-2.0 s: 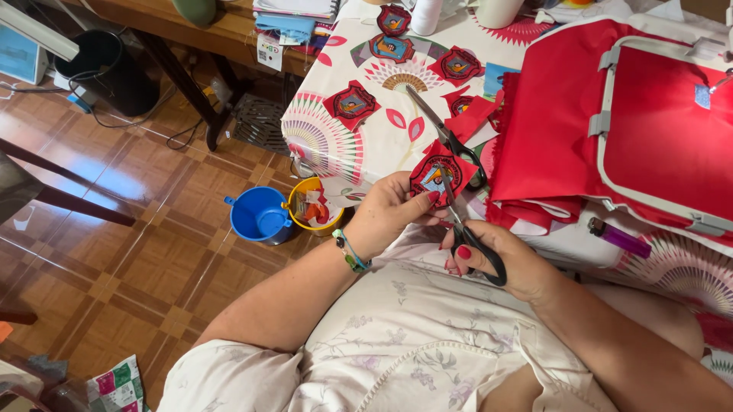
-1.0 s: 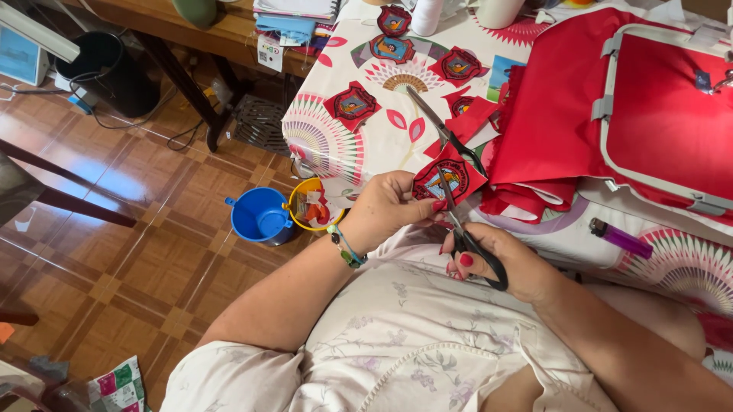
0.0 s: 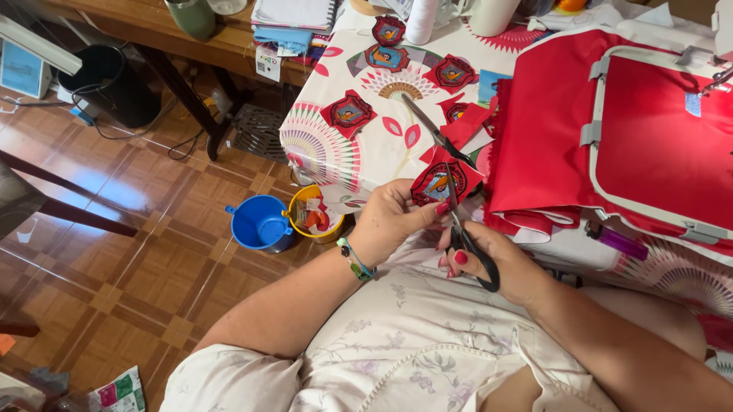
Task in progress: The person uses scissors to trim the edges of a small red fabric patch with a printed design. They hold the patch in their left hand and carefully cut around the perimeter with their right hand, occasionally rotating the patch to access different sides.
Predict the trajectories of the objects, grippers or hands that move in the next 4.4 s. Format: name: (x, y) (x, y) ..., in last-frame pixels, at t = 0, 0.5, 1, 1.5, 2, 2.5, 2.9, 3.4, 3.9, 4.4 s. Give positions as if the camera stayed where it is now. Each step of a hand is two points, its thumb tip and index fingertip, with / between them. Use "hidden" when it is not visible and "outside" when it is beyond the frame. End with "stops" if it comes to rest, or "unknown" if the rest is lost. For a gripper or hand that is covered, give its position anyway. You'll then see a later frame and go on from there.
left hand: (448, 207)/(444, 197) (450, 206)/(447, 198) (454, 206)/(449, 198) (449, 201)/(441, 187) (450, 202)/(444, 190) (451, 198)/(443, 185) (455, 197)/(446, 183) (463, 200)/(453, 183) (452, 193)/(446, 183) (449, 193)/(447, 191)
right hand: (451, 255)/(439, 243) (448, 255)/(439, 243) (448, 247)/(439, 237) (450, 253)/(440, 242) (455, 253)/(440, 241) (452, 248)/(442, 234) (451, 245)/(441, 233) stops

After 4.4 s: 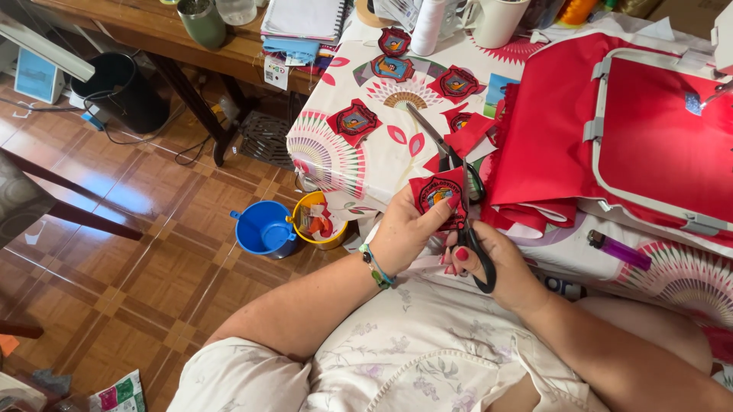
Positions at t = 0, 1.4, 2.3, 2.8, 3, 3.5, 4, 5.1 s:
red embroidered fabric patch: (439, 197) (441, 202) (439, 205) (442, 209) (442, 210) (439, 211) (437, 215) (435, 217)
left hand: (453, 200)/(451, 199) (452, 202)/(455, 209) (459, 206)/(462, 205) (457, 207)/(462, 209) (457, 208)/(461, 208) (456, 210)/(458, 210) (450, 211)/(449, 214) (450, 219)/(452, 216)
right hand: (453, 248)/(446, 238) (453, 250)/(446, 242) (457, 255)/(453, 244) (458, 256)/(451, 243) (460, 257)/(452, 245) (458, 259)/(453, 250) (460, 263)/(455, 253) (463, 266)/(458, 256)

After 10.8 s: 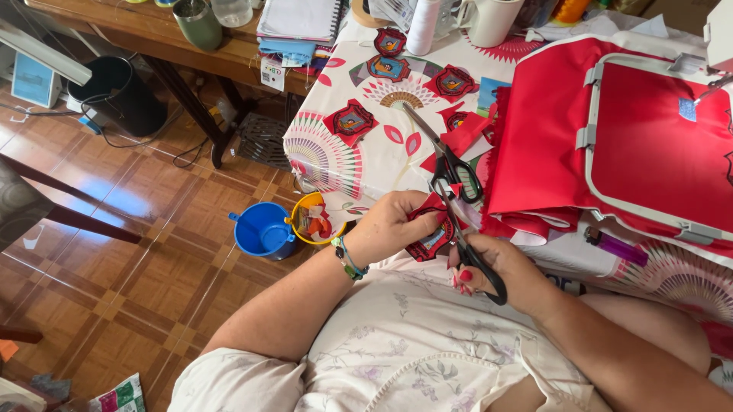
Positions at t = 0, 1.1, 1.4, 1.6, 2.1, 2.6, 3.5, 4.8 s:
red embroidered fabric patch: (432, 228) (438, 229) (439, 223) (441, 207) (444, 177) (442, 177) (435, 204) (446, 236)
black-handled scissors: (462, 243) (461, 238) (463, 230) (464, 213) (469, 185) (468, 190) (495, 194) (490, 230)
left hand: (437, 219)/(434, 232) (452, 218)/(447, 231) (452, 209)/(448, 223) (452, 191)/(449, 203) (458, 163)/(456, 171) (455, 161)/(451, 170) (446, 213)/(452, 192) (460, 160)/(464, 152)
right hand: (456, 275)/(449, 264) (453, 262)/(448, 261) (451, 248)/(450, 256) (451, 231)/(452, 245) (450, 197)/(455, 217) (454, 201)/(456, 217) (461, 216)/(462, 197) (458, 246)/(466, 212)

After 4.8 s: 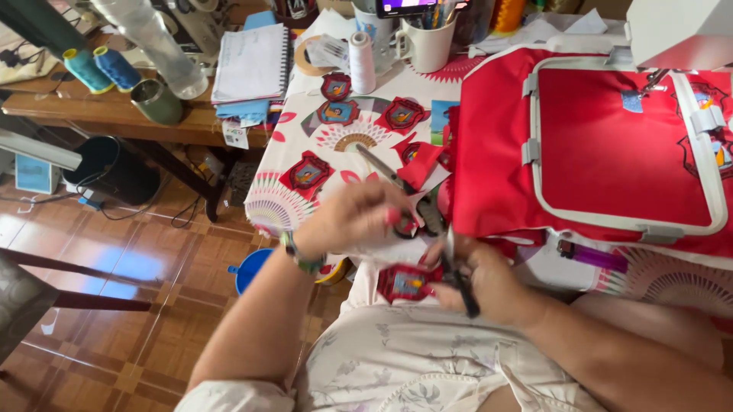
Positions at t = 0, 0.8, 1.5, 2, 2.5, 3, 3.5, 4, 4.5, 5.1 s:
red embroidered fabric patch: (409, 283) (443, 266) (439, 285) (430, 266) (432, 269) (386, 255) (394, 255) (396, 255) (395, 255) (401, 252)
black-handled scissors: (451, 269) (464, 284) (476, 277) (478, 241) (492, 255) (446, 290) (443, 285) stops
left hand: (398, 212)/(405, 200) (424, 1)/outside (426, 1)/outside (417, 271)/(419, 230) (447, 284)/(440, 273) (402, 253)/(397, 247) (411, 256)/(408, 253) stops
right hand: (423, 290)/(425, 254) (458, 302)/(444, 281) (461, 294)/(453, 266) (450, 277)/(449, 239) (451, 279)/(467, 246) (446, 324)/(428, 297) (441, 320)/(428, 297) (441, 320)/(428, 301) (443, 320)/(428, 306) (445, 309)/(427, 302)

